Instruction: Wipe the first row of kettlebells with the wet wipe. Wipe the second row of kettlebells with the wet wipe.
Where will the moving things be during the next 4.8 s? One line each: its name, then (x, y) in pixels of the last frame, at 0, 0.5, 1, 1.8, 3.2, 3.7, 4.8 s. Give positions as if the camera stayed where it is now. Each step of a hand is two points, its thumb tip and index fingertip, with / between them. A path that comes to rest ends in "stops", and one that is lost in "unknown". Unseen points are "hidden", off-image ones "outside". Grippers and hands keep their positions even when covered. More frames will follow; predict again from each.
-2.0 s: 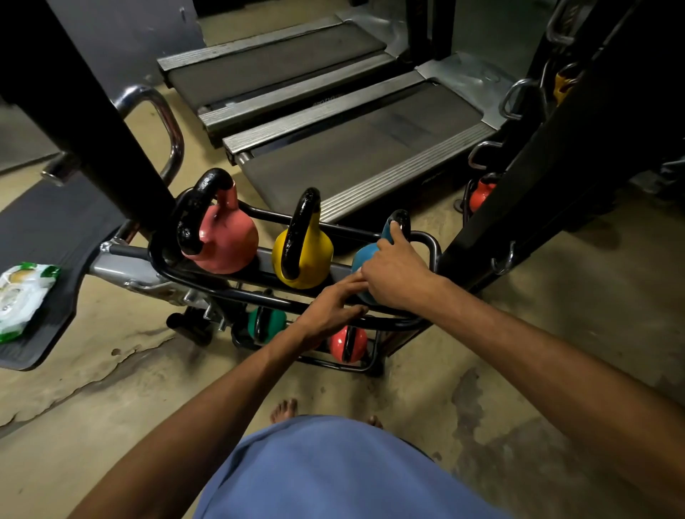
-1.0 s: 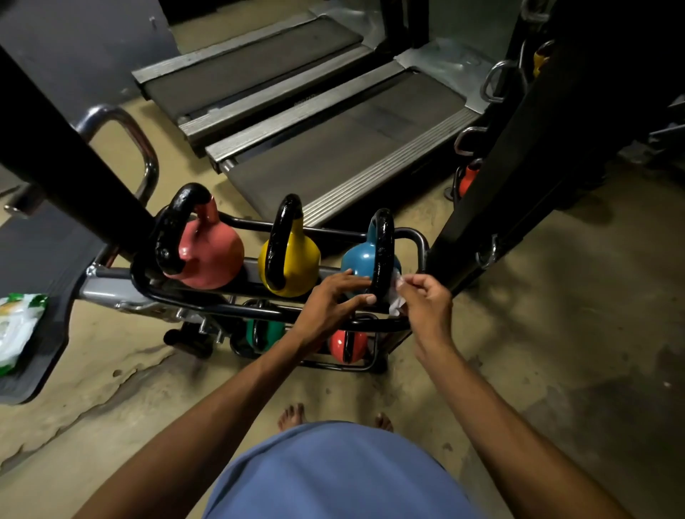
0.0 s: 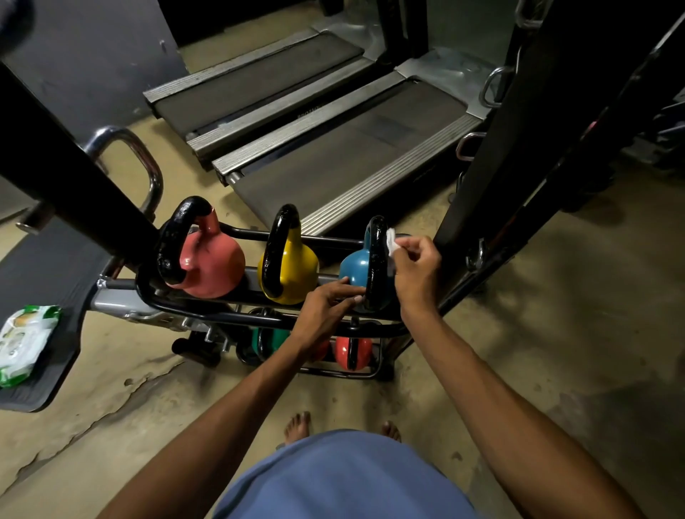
white wet wipe: (392, 243) (358, 347) (299, 386) (223, 411) (261, 309) hidden (261, 319)
left hand: (359, 298)/(365, 287) (340, 329)/(347, 316) (285, 379)/(291, 371) (216, 404)/(222, 402) (267, 352)/(264, 328) stops
right hand: (398, 245)/(397, 244) (373, 342)/(366, 341) (305, 376)/(296, 372) (227, 405)/(227, 401) (263, 302)/(266, 305) (256, 314)/(256, 306) (272, 321)/(266, 320)

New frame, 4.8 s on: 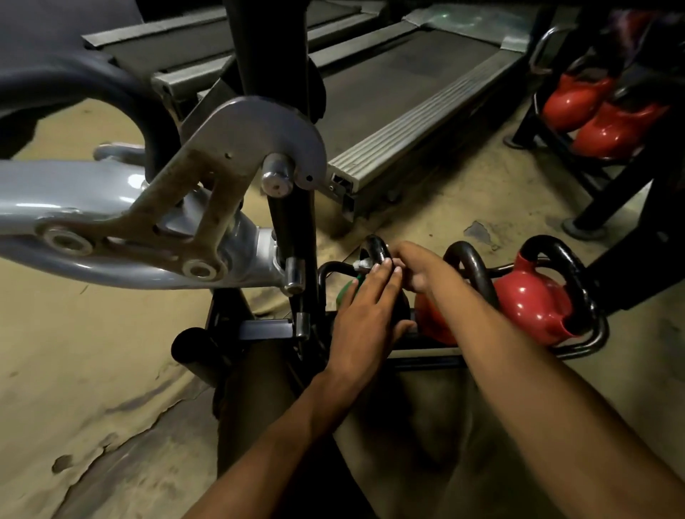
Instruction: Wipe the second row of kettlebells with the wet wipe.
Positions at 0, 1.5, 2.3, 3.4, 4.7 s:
white wet wipe: (363, 264) (380, 237) (357, 253) hidden (385, 240)
left hand: (410, 321)/(395, 265) (409, 321)/(395, 266) (398, 328)/(391, 281) (389, 314)/(392, 287) (399, 315)/(382, 276)
right hand: (384, 264)/(374, 262) (388, 236)/(385, 249) (362, 243)/(362, 243) (354, 252)/(349, 240) (386, 247)/(383, 246)

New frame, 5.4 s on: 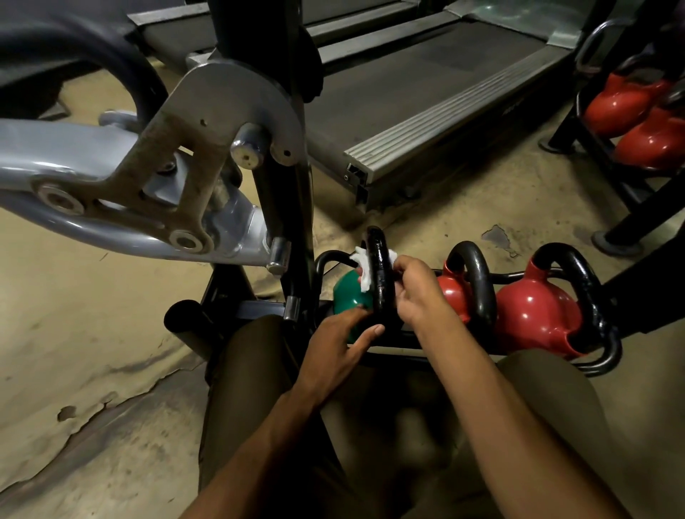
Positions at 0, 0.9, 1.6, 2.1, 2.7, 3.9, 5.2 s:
white wet wipe: (365, 266) (366, 269) (383, 283) (364, 254) (381, 280) (368, 275) (396, 298)
left hand: (383, 325)/(377, 307) (378, 331)/(374, 302) (379, 336)/(371, 305) (378, 337)/(372, 304) (376, 336)/(372, 303) (376, 337)/(371, 305) (370, 340)/(365, 304)
right hand: (387, 263)/(372, 261) (390, 268)/(377, 263) (394, 282)/(390, 272) (389, 258)/(366, 255) (390, 289)/(387, 273) (390, 267)/(379, 264) (405, 299)/(394, 288)

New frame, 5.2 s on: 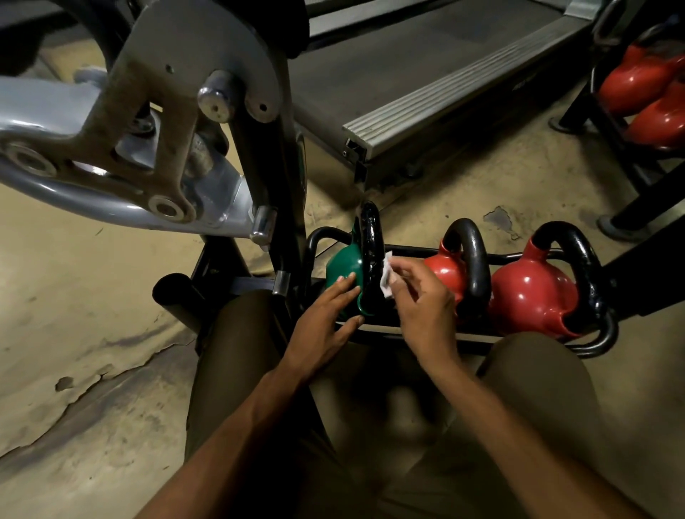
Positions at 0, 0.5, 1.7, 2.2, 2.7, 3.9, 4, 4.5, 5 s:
white wet wipe: (386, 274) (358, 243) (365, 273) (350, 283) (365, 314) (356, 281) (359, 284) (373, 315) (380, 284)
right hand: (396, 275)/(386, 264) (380, 232)/(375, 230) (370, 290)/(365, 278) (362, 304)/(360, 300) (381, 320)/(369, 320) (374, 275)/(362, 273) (381, 282)/(369, 277) (368, 321)/(377, 311) (378, 282)/(383, 273)

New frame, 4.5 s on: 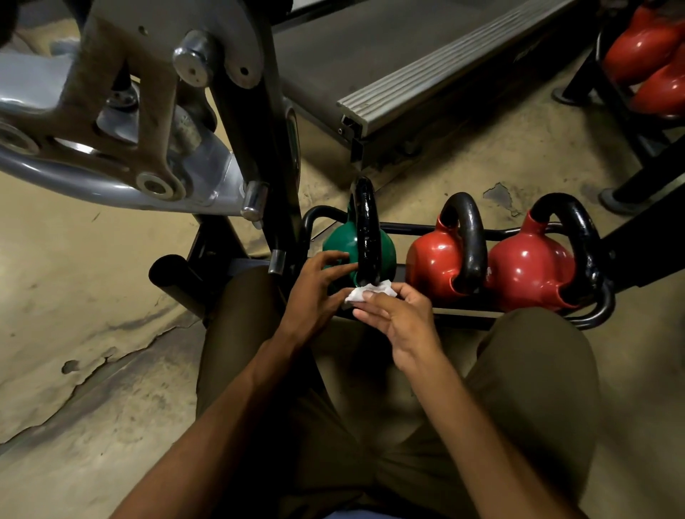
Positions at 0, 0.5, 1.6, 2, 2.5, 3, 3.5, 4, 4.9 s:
white wet wipe: (369, 291) (374, 259) (400, 239) (386, 258) (374, 231) (348, 211) (364, 234) (389, 223) (377, 273)
left hand: (352, 289)/(355, 262) (359, 292)/(356, 265) (360, 287)/(358, 262) (360, 288)/(355, 267) (363, 286)/(356, 268) (365, 282)/(353, 240) (357, 270)/(343, 200) (375, 273)/(364, 203) (368, 286)/(378, 225)
right hand: (364, 296)/(374, 288) (372, 256)/(378, 248) (409, 239)/(406, 231) (385, 246)/(368, 244) (381, 233)/(378, 225) (351, 204)/(352, 210) (364, 263)/(353, 249) (390, 225)/(387, 221) (377, 276)/(372, 266)

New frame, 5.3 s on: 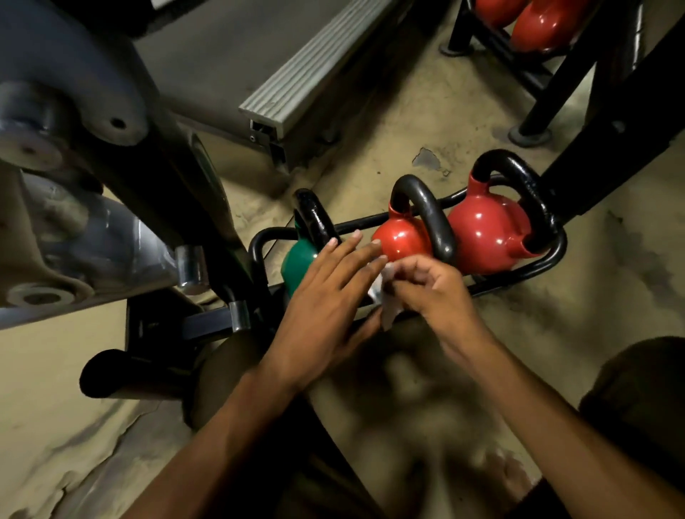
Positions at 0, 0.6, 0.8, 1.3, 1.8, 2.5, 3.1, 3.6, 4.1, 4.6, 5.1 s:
white wet wipe: (383, 295) (395, 171) (398, 204) (406, 195) (414, 187) (396, 207) (398, 209) (397, 205) (387, 188) (391, 193) (413, 194)
left hand: (384, 304)/(382, 255) (449, 255)/(449, 202) (442, 257)/(446, 200) (444, 258)/(447, 198) (446, 255)/(450, 197) (451, 255)/(448, 204) (454, 254)/(445, 204) (456, 255)/(446, 202) (455, 253)/(447, 201) (456, 252)/(445, 201) (459, 256)/(438, 212)
right hand: (390, 288)/(387, 276) (398, 164)/(394, 168) (387, 195)/(383, 194) (382, 198)/(390, 190) (398, 176)/(406, 181) (415, 203)/(403, 212) (415, 197)/(410, 206) (406, 206)/(410, 211) (388, 177)/(387, 182) (391, 180)/(392, 182) (425, 195)/(408, 201)

